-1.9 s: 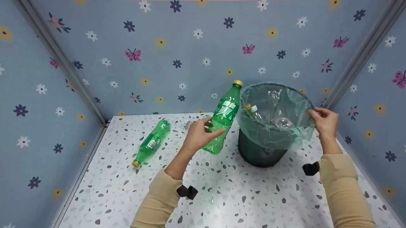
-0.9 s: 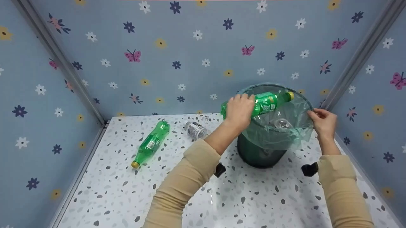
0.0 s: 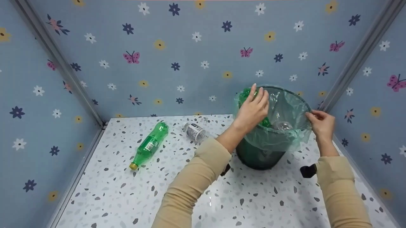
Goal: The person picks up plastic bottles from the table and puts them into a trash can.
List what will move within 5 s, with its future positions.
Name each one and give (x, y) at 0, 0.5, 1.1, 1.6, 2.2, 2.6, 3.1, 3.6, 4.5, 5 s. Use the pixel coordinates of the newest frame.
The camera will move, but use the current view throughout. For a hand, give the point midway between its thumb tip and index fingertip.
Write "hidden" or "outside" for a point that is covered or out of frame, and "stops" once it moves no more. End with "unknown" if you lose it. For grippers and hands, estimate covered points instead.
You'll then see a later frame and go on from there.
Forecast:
green plastic bottle with yellow cap: (150, 145) (150, 145) (150, 145) (150, 145) (150, 145) (150, 145) (151, 144) (152, 145) (167, 141) (185, 137)
left hand: (257, 97) (254, 104) (213, 107) (175, 122) (150, 139) (143, 146) (145, 144) (143, 144) (156, 145) (172, 142)

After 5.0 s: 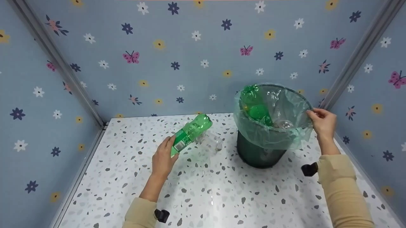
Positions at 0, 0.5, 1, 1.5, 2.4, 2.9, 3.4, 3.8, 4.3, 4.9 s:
green plastic bottle with yellow cap: (186, 136) (210, 132) (234, 122) (262, 110) (279, 105) (280, 107) (276, 111) (273, 112) stops
left hand: (173, 142) (194, 137) (218, 121) (256, 105) (279, 99) (280, 102) (277, 104) (273, 108) (255, 126) (220, 139)

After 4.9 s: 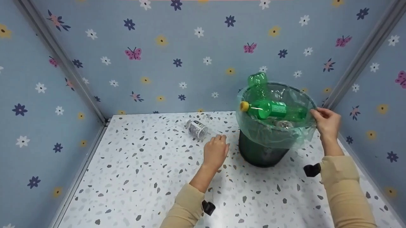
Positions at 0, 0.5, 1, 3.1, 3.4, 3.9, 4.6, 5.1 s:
clear plastic bottle with white cap: (204, 133) (204, 133) (205, 133) (205, 131) (209, 127) (216, 118) (246, 110) (269, 99)
left hand: (222, 138) (206, 134) (202, 133) (206, 140) (209, 137) (214, 133) (228, 127) (240, 101)

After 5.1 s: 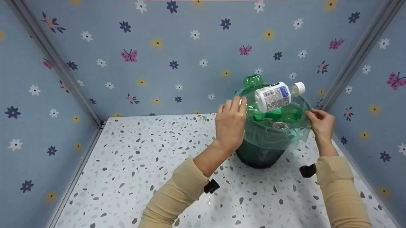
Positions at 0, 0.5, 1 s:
clear plastic bottle with white cap: (264, 101) (265, 94) (270, 91)
left hand: (235, 103) (251, 88) (261, 88)

